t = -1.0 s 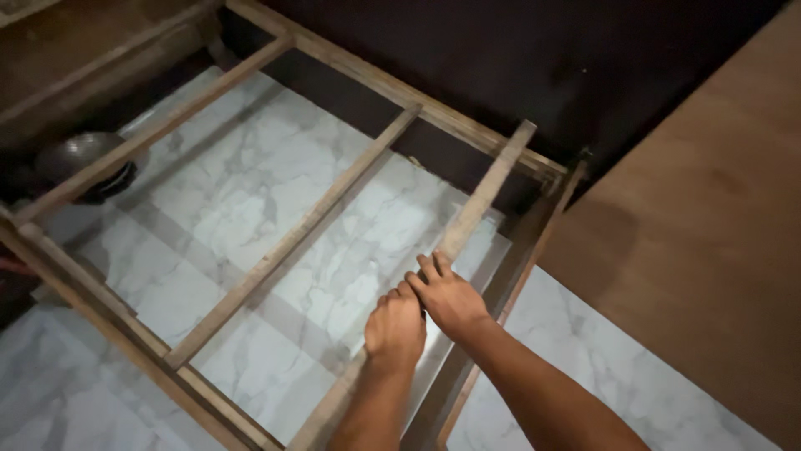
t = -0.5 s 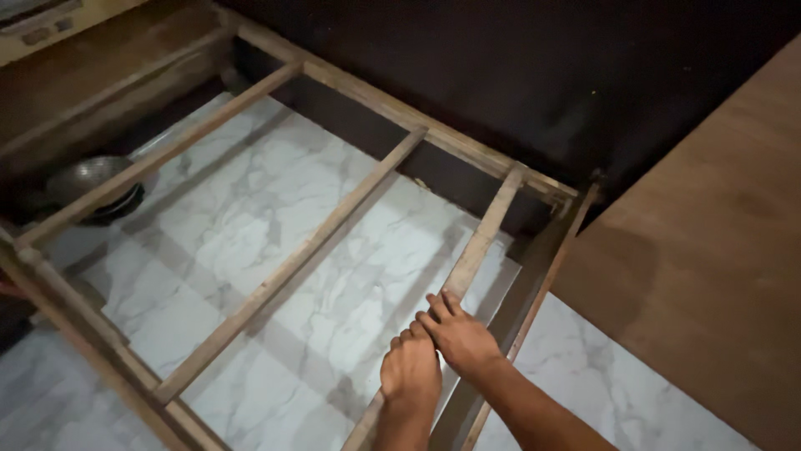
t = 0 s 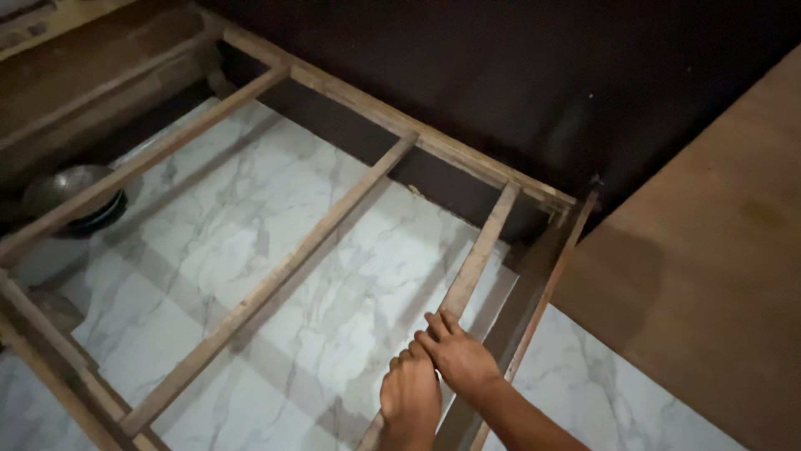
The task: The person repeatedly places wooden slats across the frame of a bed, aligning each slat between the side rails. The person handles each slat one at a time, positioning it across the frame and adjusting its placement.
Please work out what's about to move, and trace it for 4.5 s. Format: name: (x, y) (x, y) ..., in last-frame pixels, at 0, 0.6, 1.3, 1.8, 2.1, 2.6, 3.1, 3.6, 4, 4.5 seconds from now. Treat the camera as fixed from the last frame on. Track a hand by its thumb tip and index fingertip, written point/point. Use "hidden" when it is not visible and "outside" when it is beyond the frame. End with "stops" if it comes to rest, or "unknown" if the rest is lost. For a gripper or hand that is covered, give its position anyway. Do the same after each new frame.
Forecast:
light wooden bed slat: (433, 338) (432, 333) (415, 351) (405, 366) (408, 362) (423, 346) (415, 351) (421, 341) stops
left hand: (424, 366)/(417, 355) (417, 382)/(412, 349) (388, 417)/(390, 391) (386, 416)/(383, 388) (392, 413)/(391, 392) (385, 427)/(376, 410) (381, 431)/(371, 412) (381, 425)/(375, 408) (390, 445)/(374, 406) outside/(362, 431)
right hand: (435, 357)/(418, 333) (436, 358)/(418, 336) (431, 363)/(410, 339) (407, 389)/(387, 367) (420, 385)/(392, 366) (419, 387)/(402, 362) (396, 405)/(381, 384) (393, 409)/(380, 384) (397, 432)/(378, 399) (395, 438)/(380, 401)

